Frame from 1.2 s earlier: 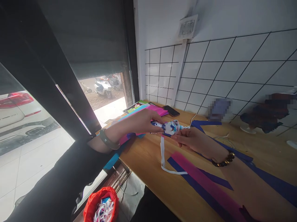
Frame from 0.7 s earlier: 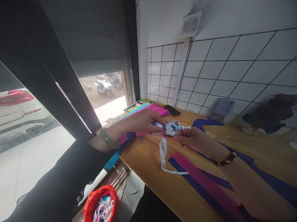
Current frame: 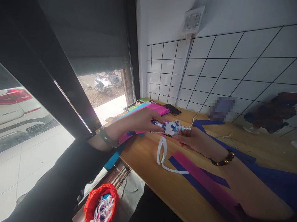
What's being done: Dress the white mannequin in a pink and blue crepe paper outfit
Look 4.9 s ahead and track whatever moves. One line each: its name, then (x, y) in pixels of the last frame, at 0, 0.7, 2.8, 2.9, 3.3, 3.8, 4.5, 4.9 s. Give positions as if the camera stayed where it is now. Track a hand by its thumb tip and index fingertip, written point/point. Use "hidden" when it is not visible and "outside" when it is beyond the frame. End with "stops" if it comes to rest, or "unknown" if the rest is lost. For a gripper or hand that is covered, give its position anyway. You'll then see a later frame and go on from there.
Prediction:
small white mannequin with patterned bodice: (166, 128) hidden (163, 130) (168, 130) (164, 128) (186, 136) (188, 147) (170, 123)
roll of white double-sided tape: (162, 151) outside outside outside hidden hidden hidden hidden
small scissors: (184, 129) (166, 125) outside outside hidden hidden hidden hidden
right hand: (172, 136)/(180, 144) (165, 128)/(170, 134) unknown

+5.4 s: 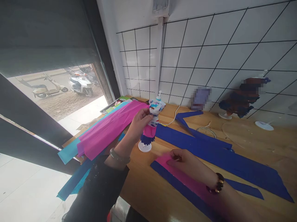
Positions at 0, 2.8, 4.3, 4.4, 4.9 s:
small white mannequin with patterned bodice: (151, 123) (202, 133) (214, 126) (214, 126) (217, 125)
pink and blue layered crepe paper strip: (183, 179) hidden (224, 159) (224, 159) (221, 159)
left hand: (154, 116)/(155, 110) (209, 126)/(207, 120) (219, 127)/(215, 118) stops

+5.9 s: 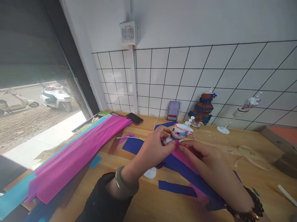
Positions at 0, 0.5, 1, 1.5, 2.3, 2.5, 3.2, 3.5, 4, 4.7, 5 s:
small white mannequin with patterned bodice: (174, 139) (175, 141) (175, 141) (175, 141) (170, 148) (170, 149) (170, 150) (170, 149) (172, 145) stops
left hand: (177, 141)/(174, 135) (176, 143)/(173, 136) (178, 143)/(175, 137) (180, 143)/(174, 139) (178, 143)/(174, 139) (177, 144)/(175, 138) (178, 145)/(175, 139) (179, 147)/(175, 139) (178, 147)/(176, 138) (180, 150)/(176, 138) (181, 152)/(178, 139)
right hand: (183, 147)/(176, 148) (183, 146)/(179, 147) (183, 144)/(180, 147) (183, 143)/(182, 148) (181, 148)/(176, 147) (181, 148)/(177, 148) (181, 149)/(177, 150) (181, 149)/(178, 152) (183, 148)/(178, 152) (184, 151)/(180, 154) (182, 156)/(182, 158)

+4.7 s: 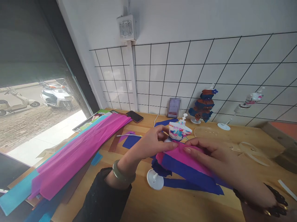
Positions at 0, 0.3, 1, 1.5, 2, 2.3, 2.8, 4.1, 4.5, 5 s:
small white mannequin with patterned bodice: (173, 142) (174, 142) (175, 142) (174, 143) (176, 143) (175, 142) (176, 142) (175, 147) (168, 148) (165, 149)
pink and blue layered crepe paper strip: (188, 163) (190, 166) (188, 166) (189, 166) (191, 166) (190, 168) (187, 165) (186, 163) (183, 153) (173, 143)
left hand: (180, 147)/(176, 135) (181, 149)/(178, 136) (180, 147)/(176, 135) (180, 147)/(177, 136) (183, 151)/(178, 137) (181, 151)/(178, 136) (181, 150)/(178, 138) (185, 148)/(181, 137) (177, 137)/(173, 129) (172, 131)/(168, 126)
right hand: (184, 147)/(180, 150) (182, 153)/(182, 155) (183, 151)/(178, 154) (182, 148)/(179, 154) (185, 149)/(184, 157) (184, 150)/(183, 160) (182, 147)/(183, 156) (181, 145)/(183, 152) (184, 149)/(182, 136) (181, 155)/(170, 148)

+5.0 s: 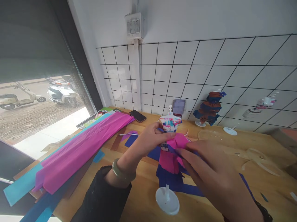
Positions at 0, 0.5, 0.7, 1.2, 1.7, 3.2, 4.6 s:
small white mannequin with patterned bodice: (169, 151) (168, 151) (167, 150) (165, 146) (173, 150) (176, 157) (178, 146)
pink and blue layered crepe paper strip: (179, 146) (173, 149) (172, 148) (170, 146) (182, 159) (183, 163) (188, 173)
left hand: (178, 134)/(173, 128) (175, 131)/(172, 128) (174, 130)/(172, 126) (172, 129)/(172, 125) (182, 143)/(179, 128) (183, 154)/(187, 145) (185, 157)/(190, 138)
right hand: (187, 159)/(176, 151) (185, 164)/(175, 162) (182, 162)/(171, 161) (177, 167)/(167, 164) (175, 156)/(181, 131) (178, 163)/(175, 134) (180, 151)/(187, 162)

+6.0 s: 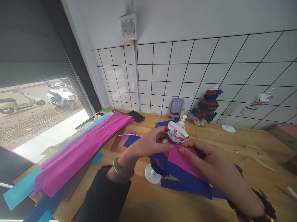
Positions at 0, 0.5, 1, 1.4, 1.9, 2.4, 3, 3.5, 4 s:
small white mannequin with patterned bodice: (173, 142) (173, 142) (174, 143) (174, 143) (172, 143) (164, 147) (165, 148) (161, 147) (165, 142)
pink and blue layered crepe paper strip: (183, 166) (183, 166) (185, 166) (185, 167) (183, 163) (172, 151) (171, 148) (166, 155) (168, 169)
left hand: (178, 149)/(182, 135) (177, 150)/(182, 137) (178, 149)/(182, 136) (178, 150)/(184, 137) (180, 147)/(181, 137) (171, 132)/(171, 127) (170, 132)/(171, 127) (166, 137)/(169, 126) (166, 144)/(166, 120)
right hand: (180, 148)/(177, 151) (180, 150)/(177, 151) (180, 148)/(178, 150) (180, 147)/(181, 152) (182, 146)/(182, 144) (180, 155)/(168, 148) (179, 161)/(167, 158) (180, 160)/(174, 152) (172, 149)/(172, 159)

